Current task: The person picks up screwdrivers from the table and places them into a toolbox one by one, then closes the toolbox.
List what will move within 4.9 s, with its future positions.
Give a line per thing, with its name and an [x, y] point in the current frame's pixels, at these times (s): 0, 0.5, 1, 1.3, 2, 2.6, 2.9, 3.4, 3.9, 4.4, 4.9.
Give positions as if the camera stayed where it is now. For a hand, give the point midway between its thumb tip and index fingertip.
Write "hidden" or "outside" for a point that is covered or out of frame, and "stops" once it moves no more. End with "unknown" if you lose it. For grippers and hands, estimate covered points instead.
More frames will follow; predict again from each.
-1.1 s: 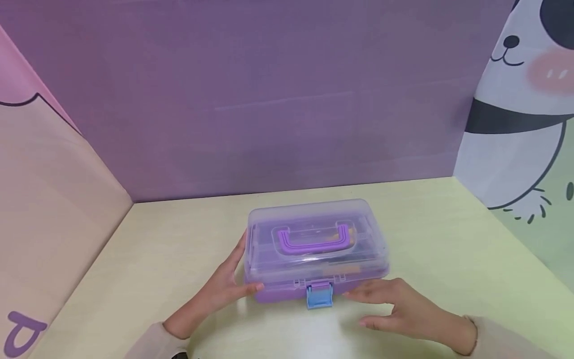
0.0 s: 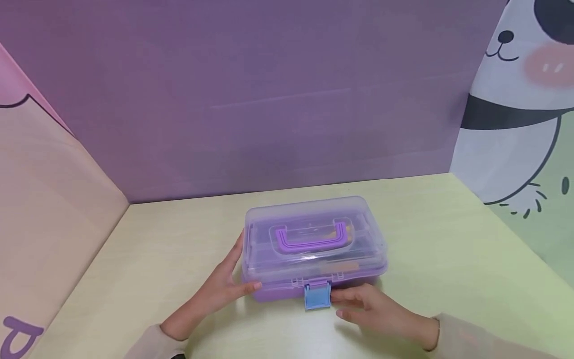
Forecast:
blue toolbox latch: [317, 297] [320, 305] [322, 303] [322, 298] [319, 283] [318, 286] stops
right hand: [322, 298] [325, 303] [327, 307] [326, 302] [323, 282] [321, 285] [321, 284] [321, 285] [320, 288] [320, 289] [317, 282]

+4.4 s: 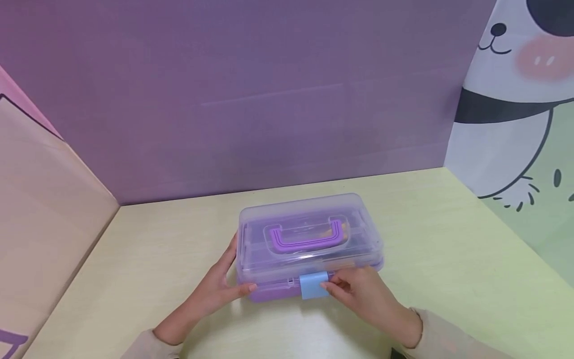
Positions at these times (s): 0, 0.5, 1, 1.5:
right hand: [317, 288] [313, 281] [301, 277] [306, 273]

